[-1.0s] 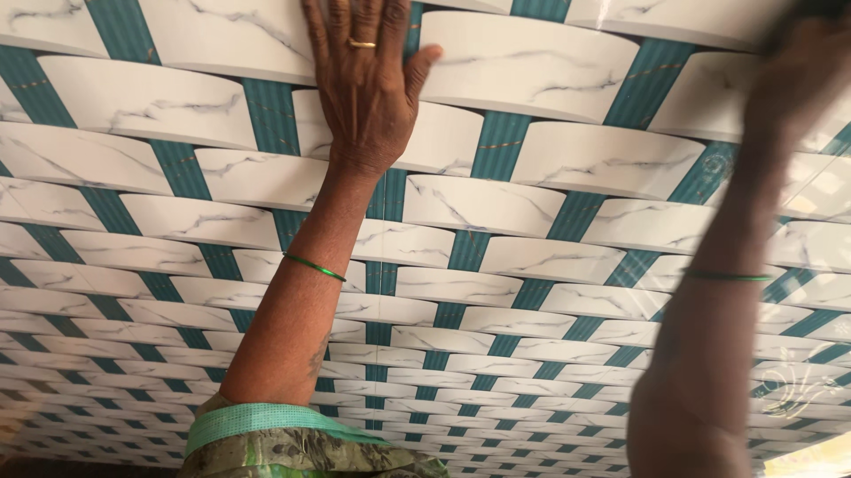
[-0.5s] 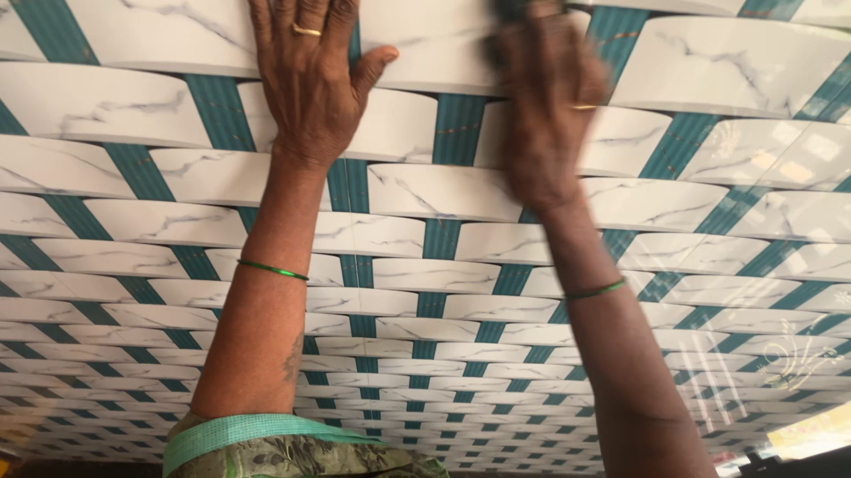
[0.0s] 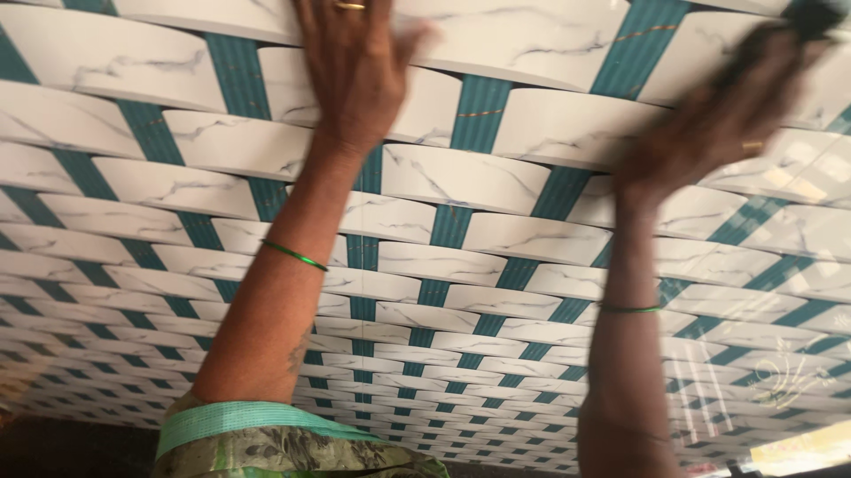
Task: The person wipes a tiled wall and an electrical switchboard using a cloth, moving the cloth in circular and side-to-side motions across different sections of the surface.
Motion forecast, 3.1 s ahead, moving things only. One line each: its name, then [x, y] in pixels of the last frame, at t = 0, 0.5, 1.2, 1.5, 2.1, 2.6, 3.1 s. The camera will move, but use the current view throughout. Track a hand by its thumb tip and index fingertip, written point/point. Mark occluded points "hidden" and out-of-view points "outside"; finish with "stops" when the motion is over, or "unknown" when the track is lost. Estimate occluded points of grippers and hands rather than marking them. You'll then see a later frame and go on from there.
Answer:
dark green cloth: [791, 32] [445, 209] [505, 237] [407, 284] [669, 288] [534, 169] [766, 123]
right hand: [699, 93]/[756, 50] [449, 241]/[431, 210] [486, 261]/[500, 238] [414, 310]/[397, 287] [635, 297]/[668, 284] [528, 212]/[525, 175] [693, 163]/[730, 124]

